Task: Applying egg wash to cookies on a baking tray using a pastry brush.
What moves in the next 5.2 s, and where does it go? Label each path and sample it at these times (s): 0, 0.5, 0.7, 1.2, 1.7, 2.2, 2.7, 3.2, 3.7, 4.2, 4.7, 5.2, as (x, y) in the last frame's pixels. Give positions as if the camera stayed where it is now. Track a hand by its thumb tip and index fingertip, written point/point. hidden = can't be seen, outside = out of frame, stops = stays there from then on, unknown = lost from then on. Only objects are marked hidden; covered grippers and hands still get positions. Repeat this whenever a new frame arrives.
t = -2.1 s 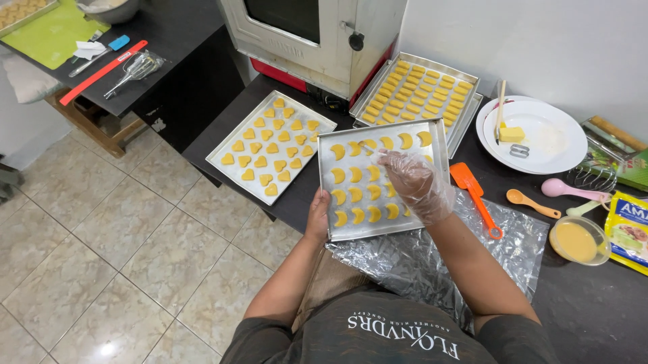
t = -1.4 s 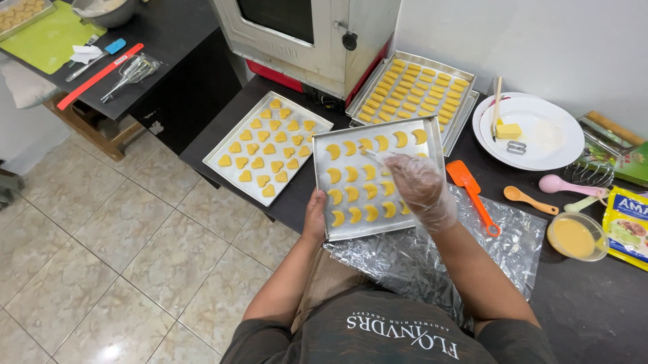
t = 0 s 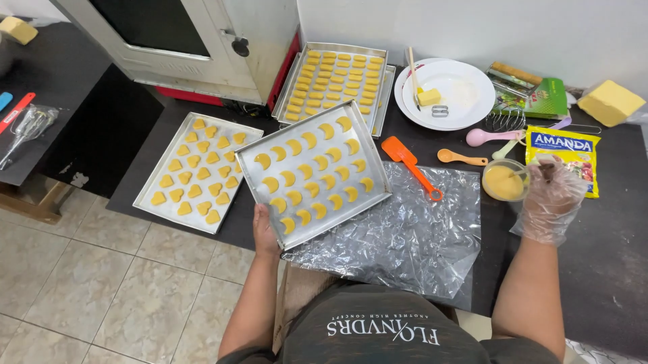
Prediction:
thin pastry brush: (531, 170) (542, 169) (546, 172) (552, 174) (437, 132) (315, 149) (310, 148) (314, 150) (315, 158) (317, 151) (315, 161) (325, 150)
right hand: (534, 159)/(540, 160) (550, 155)/(550, 160) (555, 159)/(559, 162) (560, 154)/(558, 165) (441, 139)/(451, 133) (322, 149)/(323, 149) (316, 148)/(315, 151) (320, 149)/(319, 150) (321, 156)/(321, 157) (325, 152)/(323, 153) (326, 164)/(327, 166) (332, 153)/(332, 155)

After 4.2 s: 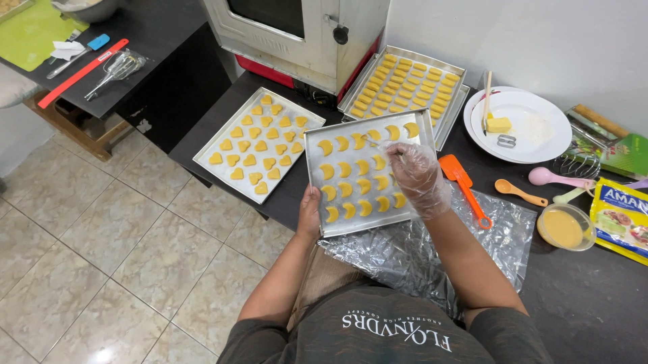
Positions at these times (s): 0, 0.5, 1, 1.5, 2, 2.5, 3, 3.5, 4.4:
thin pastry brush: (383, 148) (377, 157) (392, 148) (615, 170) (615, 216) (601, 219) (615, 223) (624, 223) (619, 225)
right hand: (390, 150)/(388, 151) (387, 162)/(388, 164) (399, 152)/(399, 154) (624, 176)/outside (627, 208)/(629, 214) (609, 211)/(609, 214) (629, 214)/(628, 218) (641, 210)/(637, 220) (644, 235)/(639, 218)

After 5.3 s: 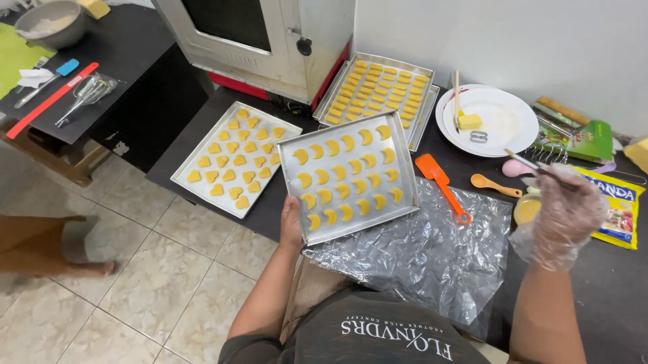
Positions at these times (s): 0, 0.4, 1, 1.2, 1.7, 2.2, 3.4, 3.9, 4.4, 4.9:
thin pastry brush: (537, 169) (388, 151) (368, 147) (369, 146) (369, 152) (372, 154) (410, 142) (635, 201) (574, 213) (582, 211)
right hand: (546, 175)/(555, 171) (402, 152)/(408, 158) (369, 148)/(369, 152) (375, 148)/(375, 149) (375, 154)/(376, 155) (378, 153)/(379, 154) (412, 145)/(420, 148) (642, 196)/outside (581, 198)/(587, 210) (591, 198)/(594, 208)

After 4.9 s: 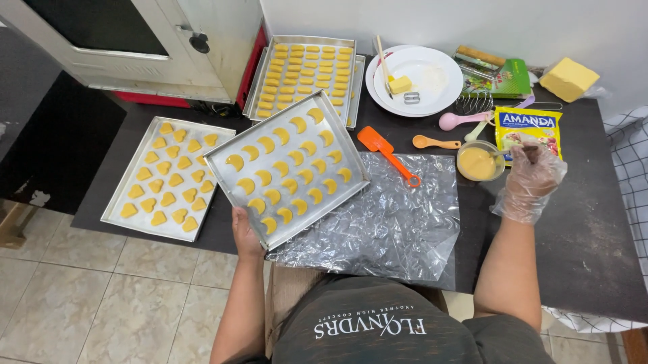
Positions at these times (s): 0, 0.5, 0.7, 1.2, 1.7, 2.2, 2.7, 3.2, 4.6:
thin pastry brush: (513, 151) (520, 151) (523, 152) (523, 153) (524, 153) (429, 116) (321, 124) (318, 123) (324, 137)
right hand: (518, 136)/(522, 145) (532, 138)/(532, 145) (528, 139)/(530, 144) (528, 137)/(530, 149) (527, 144)/(533, 150) (437, 111)/(440, 111) (323, 125)/(329, 122) (320, 121)/(328, 119) (326, 137)/(331, 135)

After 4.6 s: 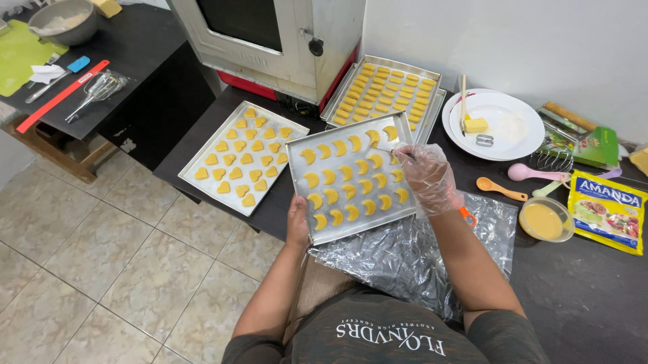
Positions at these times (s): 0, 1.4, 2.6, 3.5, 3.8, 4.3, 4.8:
thin pastry brush: (395, 152) (406, 150) (599, 217) (602, 216) (610, 219) (599, 217) (511, 147)
right hand: (397, 152)/(402, 152) (405, 151)/(412, 151) (614, 212)/(612, 215) (610, 211)/(604, 217) (627, 212)/(620, 218) (617, 208)/(605, 215) (521, 146)/(530, 144)

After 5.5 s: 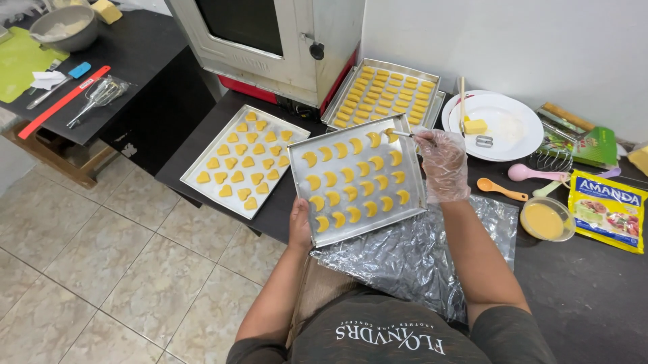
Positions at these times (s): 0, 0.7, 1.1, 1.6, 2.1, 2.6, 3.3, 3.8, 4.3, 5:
thin pastry brush: (412, 136) (412, 140) (413, 146) (415, 136) (416, 145) (555, 138) (604, 207) (591, 209) (572, 214) (602, 216)
right hand: (416, 135)/(421, 133) (416, 141)/(420, 141) (421, 147)/(423, 146) (418, 137)/(422, 137) (422, 147)/(425, 146) (570, 142)/(576, 149) (633, 211)/(630, 214) (613, 208)/(607, 214) (585, 208)/(590, 220) (625, 214)/(617, 218)

